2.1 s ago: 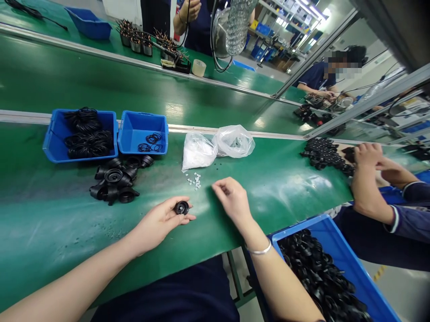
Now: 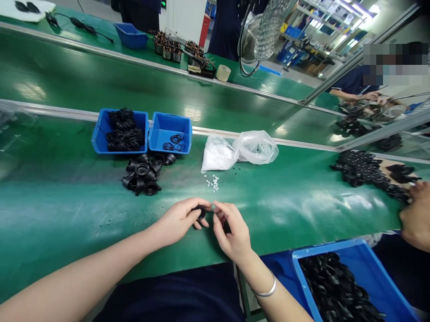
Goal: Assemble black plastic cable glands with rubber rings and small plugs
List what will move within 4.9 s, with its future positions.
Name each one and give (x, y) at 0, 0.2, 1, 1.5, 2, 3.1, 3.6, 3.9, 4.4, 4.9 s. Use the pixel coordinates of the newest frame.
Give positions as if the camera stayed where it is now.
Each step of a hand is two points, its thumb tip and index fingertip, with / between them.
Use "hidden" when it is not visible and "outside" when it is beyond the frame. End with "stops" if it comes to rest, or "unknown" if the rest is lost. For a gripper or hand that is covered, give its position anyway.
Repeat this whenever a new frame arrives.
black plastic cable gland: (201, 212) (202, 221) hidden hidden hidden hidden hidden hidden hidden hidden
right hand: (217, 221)/(215, 204) (207, 230)/(201, 210) (270, 203)/(272, 191) (228, 189)/(225, 188) (221, 191)/(221, 192) (221, 193)/(218, 194) (208, 210)/(204, 210) (203, 214)/(198, 211) (215, 202)/(210, 201) (238, 173)/(236, 177)

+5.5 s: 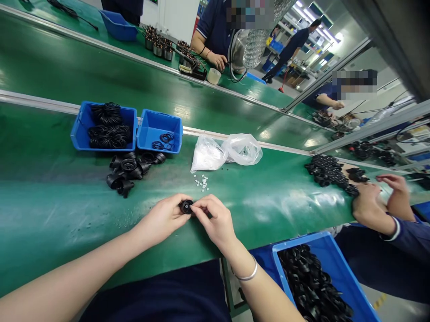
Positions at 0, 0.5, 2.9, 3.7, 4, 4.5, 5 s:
black plastic cable gland: hidden hidden (139, 200) (184, 207) (187, 208) stops
left hand: (192, 215)/(194, 205) (188, 215)/(193, 205) (145, 205)/(147, 193) (198, 214)/(194, 207) (194, 216)/(194, 202) (185, 216)/(193, 202) (194, 214)/(194, 201)
right hand: (199, 206)/(197, 207) (192, 214)/(185, 209) (235, 199)/(234, 192) (214, 191)/(212, 193) (209, 197)/(206, 200) (192, 213)/(188, 210) (230, 177)/(227, 177)

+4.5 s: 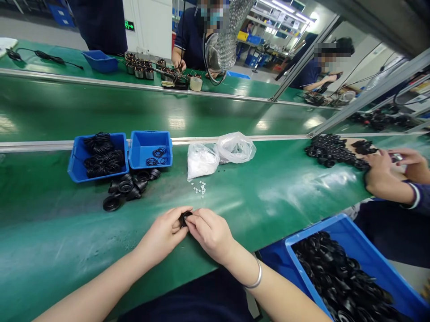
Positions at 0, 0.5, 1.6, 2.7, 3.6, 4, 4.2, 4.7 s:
left hand: (186, 226)/(193, 210) (195, 223)/(194, 209) (190, 225)/(194, 211) (187, 227)/(192, 209) stops
right hand: (193, 222)/(188, 220) (226, 178)/(224, 179) (191, 218)/(187, 217) (196, 231)/(183, 214) stops

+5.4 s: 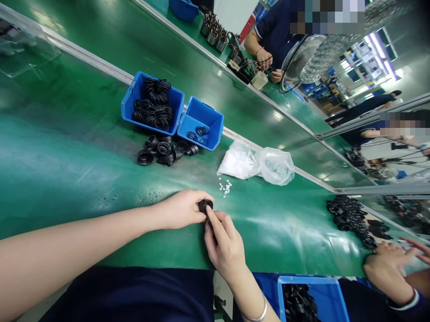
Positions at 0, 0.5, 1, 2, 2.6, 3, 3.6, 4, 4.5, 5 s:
black plastic cable gland: (205, 207) (206, 209) (208, 222) hidden hidden hidden hidden hidden hidden hidden
black plastic cable gland: (193, 149) (193, 149) (193, 149) hidden (202, 162) (200, 169) (201, 177) (207, 200) (205, 203) (206, 205)
left hand: (207, 219)/(215, 206) (213, 220)/(219, 208) (214, 215)/(217, 206) (202, 168)/(211, 151) (207, 171)/(211, 161) (208, 178)/(209, 166) (214, 187)/(212, 179) (219, 196)/(225, 198) (209, 210)/(220, 200) (214, 210)/(223, 202)
right hand: (211, 228)/(209, 207) (222, 224)/(224, 206) (204, 231)/(209, 210) (246, 198)/(242, 196) (237, 186)/(234, 189) (235, 187)/(233, 190) (239, 188)/(235, 190) (236, 207)/(231, 209) (216, 214)/(209, 213) (235, 204)/(229, 201)

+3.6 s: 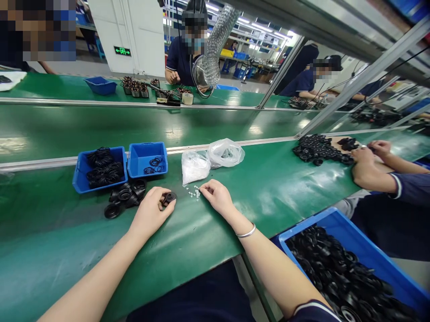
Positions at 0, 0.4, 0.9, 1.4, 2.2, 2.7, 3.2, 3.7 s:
black plastic cable gland: (168, 199) (177, 214) (180, 216) (181, 218) (182, 215) (182, 215) (183, 215) (182, 222)
left hand: (175, 201)/(173, 196) (176, 206)/(185, 204) (178, 221)/(187, 207) (181, 218)/(189, 208) (183, 214)/(190, 205) (184, 219)/(190, 207) (181, 217)/(187, 206) (186, 215)/(191, 215)
right hand: (202, 188)/(202, 191) (193, 206)/(191, 209) (184, 221)/(181, 223) (196, 203)/(192, 204) (204, 191)/(203, 194) (185, 217)/(182, 217) (189, 226)/(180, 215) (228, 158)/(223, 155)

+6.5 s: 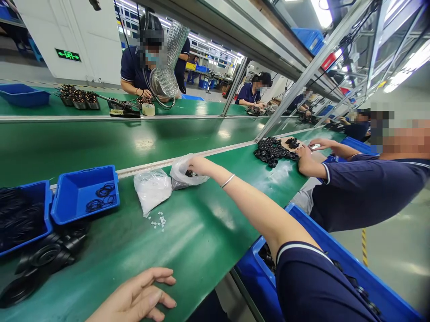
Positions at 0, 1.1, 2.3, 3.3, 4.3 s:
left hand: (160, 288)/(174, 276) (156, 305)/(169, 287) (155, 309)/(169, 291) (158, 306)/(170, 290) (90, 243)/(86, 226)
right hand: (187, 169)/(187, 173) (187, 158)/(187, 159) (182, 208)/(175, 203) (185, 222)/(182, 217) (163, 214)/(163, 219)

